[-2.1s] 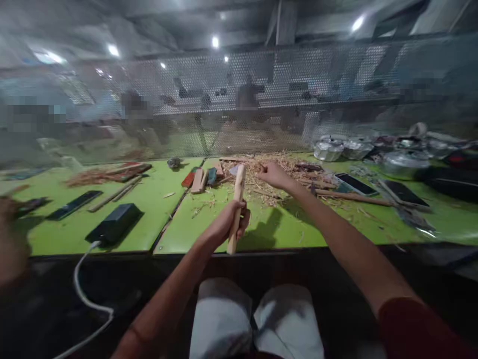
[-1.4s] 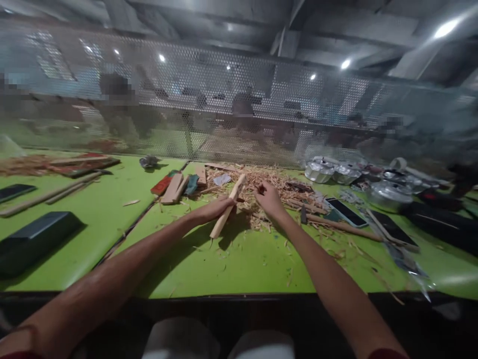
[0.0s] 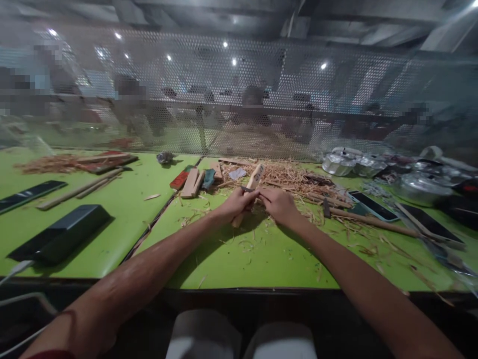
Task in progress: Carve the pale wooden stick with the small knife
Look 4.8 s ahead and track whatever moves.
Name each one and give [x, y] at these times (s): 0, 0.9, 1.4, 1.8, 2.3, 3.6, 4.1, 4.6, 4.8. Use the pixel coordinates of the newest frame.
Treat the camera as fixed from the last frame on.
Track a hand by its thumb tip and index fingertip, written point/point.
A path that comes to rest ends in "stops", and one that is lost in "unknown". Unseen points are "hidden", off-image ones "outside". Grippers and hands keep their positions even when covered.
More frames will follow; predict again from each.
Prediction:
pale wooden stick: [248, 194] [248, 190] stops
left hand: [265, 191]/[252, 199] [266, 188]/[251, 196] [267, 187]/[254, 192] [264, 186]/[251, 192] [268, 181]/[255, 188] [267, 184]/[251, 188] [266, 191]/[255, 193] [266, 186]/[253, 188] [265, 188]/[255, 189]

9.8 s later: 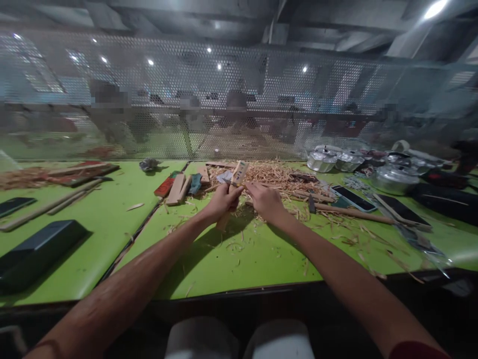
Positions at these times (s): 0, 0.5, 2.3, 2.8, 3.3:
small carving knife: [243, 188] [241, 188] [278, 178] stops
left hand: [248, 186]/[235, 193] [249, 183]/[236, 189] [242, 197]/[236, 190] [238, 193]/[235, 186] [238, 192]/[235, 188]
right hand: [252, 190]/[244, 185] [250, 191]/[246, 186] [265, 167]/[257, 166] unknown

